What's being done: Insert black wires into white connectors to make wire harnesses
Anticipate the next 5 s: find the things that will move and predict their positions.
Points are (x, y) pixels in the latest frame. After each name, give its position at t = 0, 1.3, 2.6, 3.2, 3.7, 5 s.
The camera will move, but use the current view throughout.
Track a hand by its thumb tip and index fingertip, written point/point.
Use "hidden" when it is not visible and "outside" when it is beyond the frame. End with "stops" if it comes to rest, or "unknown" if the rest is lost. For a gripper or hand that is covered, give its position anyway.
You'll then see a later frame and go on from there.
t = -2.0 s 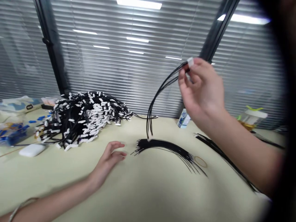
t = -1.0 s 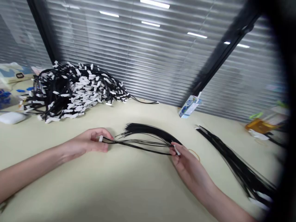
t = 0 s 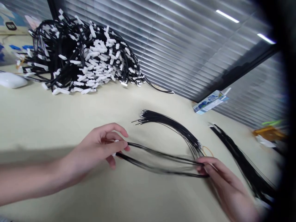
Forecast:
black wire harness with white connectors: (162, 163) (160, 159) (134, 151) (135, 153) (135, 159) (132, 159)
single black wire: hidden (139, 124) (148, 188) stops
left hand: (128, 140)/(127, 137) (132, 139)/(132, 138) (131, 144)/(131, 141) (129, 148)/(130, 142) (128, 155)/(131, 140) (130, 156)/(132, 143)
right hand: (207, 166)/(199, 161) (146, 124)/(142, 124) (143, 153)/(140, 151) (148, 156)/(143, 160) (148, 163)/(140, 160) (145, 164)/(139, 163)

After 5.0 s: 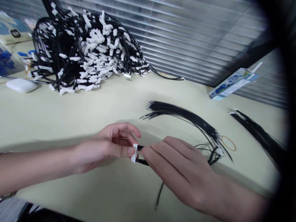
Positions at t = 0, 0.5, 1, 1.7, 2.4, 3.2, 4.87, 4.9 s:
black wire harness with white connectors: (141, 155) (167, 160) (171, 157) (148, 156) (145, 155) (145, 154) (173, 153) (173, 153)
single black wire: (161, 189) (174, 166) (182, 153) hidden hidden hidden hidden hidden
right hand: (154, 161)/(148, 159) (169, 195)/(162, 201) (154, 196)/(160, 196) (174, 161)/(165, 173) (169, 157)/(156, 160) (166, 158)/(153, 156) (158, 120)/(153, 120) (158, 120)/(153, 120)

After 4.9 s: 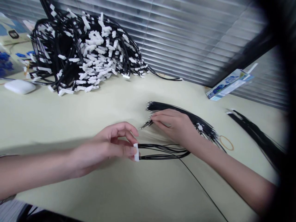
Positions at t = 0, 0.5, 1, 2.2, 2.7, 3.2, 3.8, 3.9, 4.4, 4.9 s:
black wire harness with white connectors: (171, 152) (172, 150) (153, 151) (145, 153) (143, 153) (141, 155) (140, 155) (140, 155) (145, 151) (144, 151)
single black wire: hidden (156, 126) hidden (178, 128) (178, 128) (177, 126) (176, 125) (175, 126) (172, 126) (172, 125)
right hand: (157, 120)/(152, 120) (163, 115)/(157, 115) unknown

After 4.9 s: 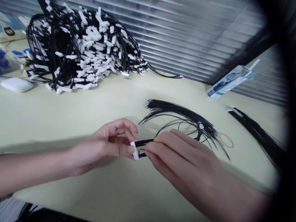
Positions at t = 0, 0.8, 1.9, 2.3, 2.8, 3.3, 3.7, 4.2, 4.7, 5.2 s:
black wire harness with white connectors: (143, 149) (143, 149) (145, 146) (149, 145) (165, 131) (163, 123) (164, 126) (149, 142) (146, 146) (145, 147)
single black wire: hidden hidden hidden hidden hidden (159, 134) (155, 138) (147, 148) (145, 146) (144, 148)
left hand: (135, 149)/(137, 134) (137, 149)/(138, 135) (137, 153)/(136, 138) (136, 152)/(136, 140) (132, 133)/(131, 127) (132, 132)/(130, 125) (131, 134)/(130, 127) (133, 146)/(133, 132) (134, 149)/(133, 134) (134, 149)/(135, 134)
right hand: (164, 156)/(155, 161) (166, 158)/(155, 161) (157, 159)/(148, 158) (160, 165)/(150, 162) (181, 162)/(164, 165) (165, 141)/(155, 139) (153, 153)/(153, 156) (164, 151)/(155, 149) (159, 155)/(151, 153) (158, 158)/(150, 157)

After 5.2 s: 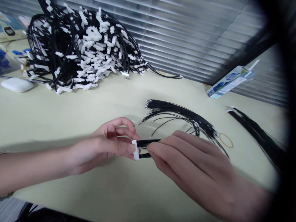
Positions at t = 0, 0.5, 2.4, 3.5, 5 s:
black wire harness with white connectors: (145, 147) (143, 149) (153, 151) (148, 148) (169, 149)
right hand: (157, 158)/(150, 157) (159, 163)/(149, 157) (177, 161)/(159, 155) (169, 154)/(158, 158) (159, 115)/(157, 116)

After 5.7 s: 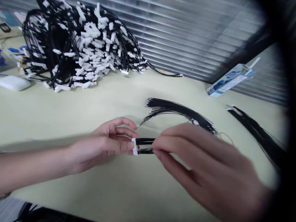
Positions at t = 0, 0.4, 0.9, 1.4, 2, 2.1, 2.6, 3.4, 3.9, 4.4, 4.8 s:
black wire harness with white connectors: (147, 144) (145, 144) (145, 144) (145, 143) (143, 143) (142, 143) (160, 143) (145, 142) (145, 142) (144, 142) (143, 144)
single black wire: (148, 149) (146, 147) (145, 147) (145, 147) (144, 146) (142, 146) (142, 147) (145, 148) (145, 147) (144, 148) (142, 148)
right hand: (165, 152)/(154, 149) (173, 154)/(151, 154) (171, 154)/(152, 155) (172, 154)/(150, 151) (168, 154)/(151, 152) (165, 154)/(149, 151) (160, 149)/(146, 150) (168, 156)/(151, 155) (163, 156)/(152, 157) (164, 155)/(155, 160) (164, 157)/(152, 158)

